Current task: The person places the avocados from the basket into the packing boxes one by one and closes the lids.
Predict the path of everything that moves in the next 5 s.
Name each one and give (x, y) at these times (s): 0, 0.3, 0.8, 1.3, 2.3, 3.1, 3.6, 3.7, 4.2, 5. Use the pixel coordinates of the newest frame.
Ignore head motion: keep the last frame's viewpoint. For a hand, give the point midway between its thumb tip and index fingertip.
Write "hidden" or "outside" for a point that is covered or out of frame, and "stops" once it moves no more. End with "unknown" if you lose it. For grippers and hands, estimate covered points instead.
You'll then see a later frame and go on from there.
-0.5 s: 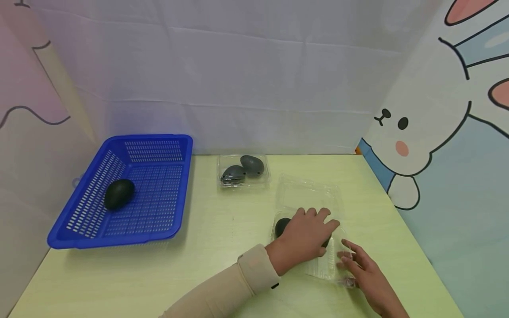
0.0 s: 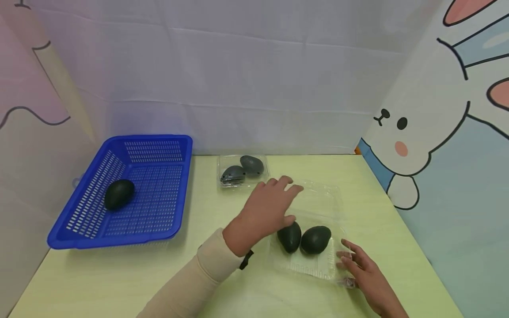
left hand: (296, 203) (270, 192) (240, 177) (191, 169) (129, 185) (123, 197) (126, 181) (128, 180) (129, 187) (129, 192)

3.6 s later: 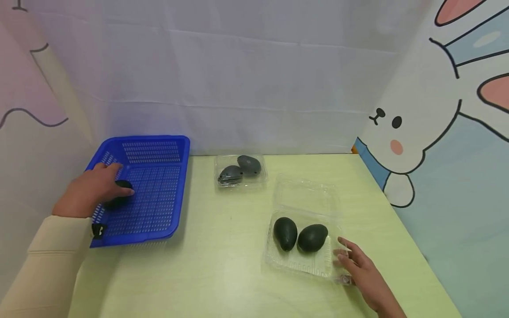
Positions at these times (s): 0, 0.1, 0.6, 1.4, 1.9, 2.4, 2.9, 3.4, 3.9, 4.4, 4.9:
dark green avocado: (118, 195) (118, 195) (119, 195) (122, 192) (123, 191) (123, 191) (125, 179) (135, 166) (159, 162) (194, 174) (227, 182)
left hand: (123, 181) (125, 180) (126, 187) (126, 193) (126, 193) (126, 192) (129, 180) (139, 166) (166, 163) (198, 176) (229, 186)

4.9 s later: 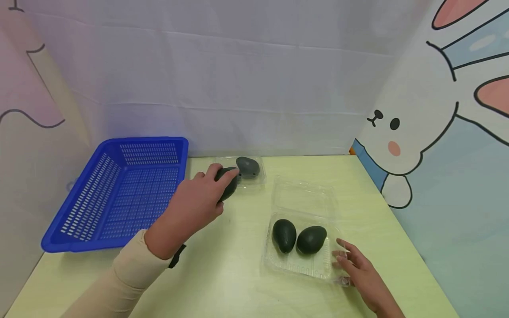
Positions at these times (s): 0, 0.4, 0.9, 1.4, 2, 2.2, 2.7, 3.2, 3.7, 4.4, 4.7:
dark green avocado: (226, 184) (250, 195) (277, 213) (296, 237) (307, 248) (309, 250) (308, 255) (299, 257) (298, 259) stops
left hand: (228, 187) (254, 200) (279, 218) (300, 241) (311, 253) (313, 254) (314, 260) (313, 260) (312, 259) (299, 232) (292, 224)

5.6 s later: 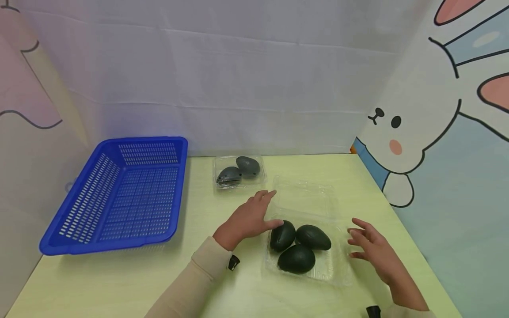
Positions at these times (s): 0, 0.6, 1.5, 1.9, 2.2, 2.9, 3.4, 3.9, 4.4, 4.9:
clear plastic clamshell box: (306, 233) (306, 233) (307, 232) (308, 230) (309, 227) (310, 227) (311, 234) (310, 241) stops
right hand: (350, 224) (351, 208) (343, 204) (346, 202) (351, 200) (358, 204) (364, 214) (363, 220) (360, 227) (336, 244)

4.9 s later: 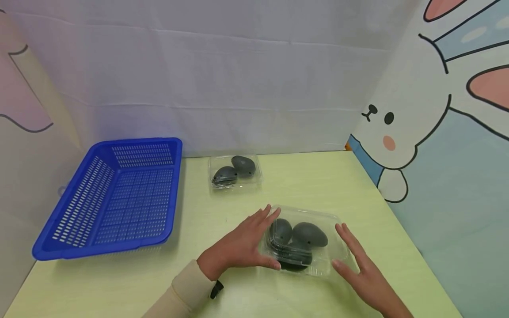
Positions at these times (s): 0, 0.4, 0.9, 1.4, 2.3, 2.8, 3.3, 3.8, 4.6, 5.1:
right hand: (333, 241) (325, 247) (325, 249) (355, 235) (339, 259) stops

